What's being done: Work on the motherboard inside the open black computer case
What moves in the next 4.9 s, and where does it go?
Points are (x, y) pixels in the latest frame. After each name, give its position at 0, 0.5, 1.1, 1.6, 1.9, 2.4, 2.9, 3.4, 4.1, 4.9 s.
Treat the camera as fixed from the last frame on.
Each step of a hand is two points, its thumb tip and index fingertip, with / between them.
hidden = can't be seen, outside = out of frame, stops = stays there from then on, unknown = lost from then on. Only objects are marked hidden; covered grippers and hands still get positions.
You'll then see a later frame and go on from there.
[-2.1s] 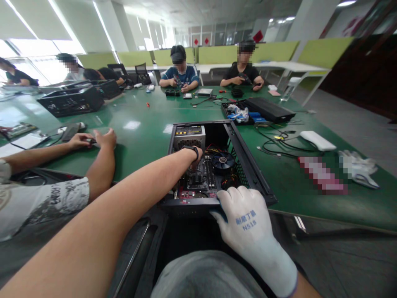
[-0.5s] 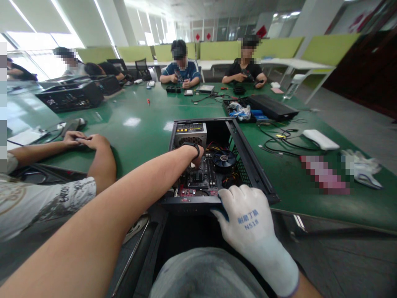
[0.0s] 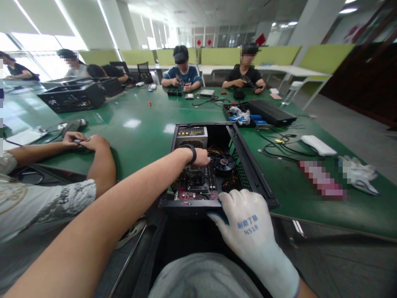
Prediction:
open black computer case: (215, 170) (208, 148) (199, 116) (199, 115) (204, 127) (213, 159) (216, 166) stops
left hand: (210, 160)/(203, 159) (199, 122)/(193, 133) (185, 145)/(178, 155) (182, 148)/(179, 156) (185, 136)/(186, 135) (203, 155)/(203, 150) (199, 172)/(199, 160) (198, 172)/(199, 161) (198, 172)/(199, 161) (204, 167)/(200, 160)
right hand: (215, 212)/(223, 203) (208, 168)/(217, 161) (202, 123)/(206, 117) (202, 124)/(205, 118) (204, 142)/(210, 136) (215, 190)/(220, 182) (218, 205)/(223, 197) stops

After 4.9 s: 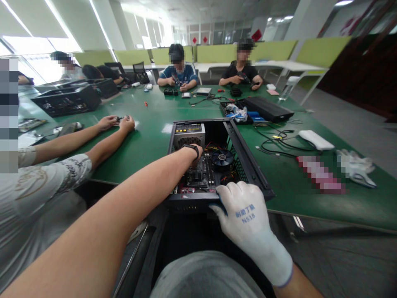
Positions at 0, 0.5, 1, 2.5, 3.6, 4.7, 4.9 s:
open black computer case: (213, 165) (213, 165) (212, 164) (196, 114) (211, 166) stops
left hand: (202, 165)/(198, 159) (196, 171)/(197, 163) (210, 160)/(204, 155) (186, 151)/(182, 159) (195, 168)/(197, 161) (191, 171)/(194, 160) unknown
right hand: (215, 203)/(220, 195) (216, 204)/(220, 196) (215, 204)/(220, 195) (198, 122)/(201, 116) (216, 205)/(219, 196) stops

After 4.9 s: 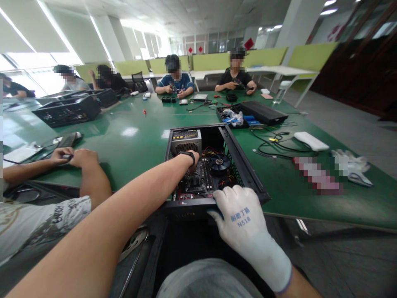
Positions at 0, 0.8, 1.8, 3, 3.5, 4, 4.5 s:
right hand: (213, 209)/(217, 201) (213, 209)/(217, 201) (213, 209)/(217, 200) (214, 209)/(218, 200) (214, 209)/(218, 200) (213, 210)/(217, 198) (251, 214)/(266, 196)

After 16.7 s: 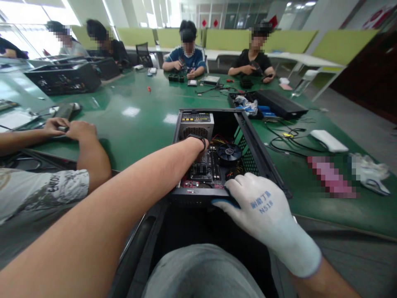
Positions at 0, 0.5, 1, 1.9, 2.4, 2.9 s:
open black computer case: (220, 157) (220, 158) (220, 158) (219, 153) (214, 154) (210, 152)

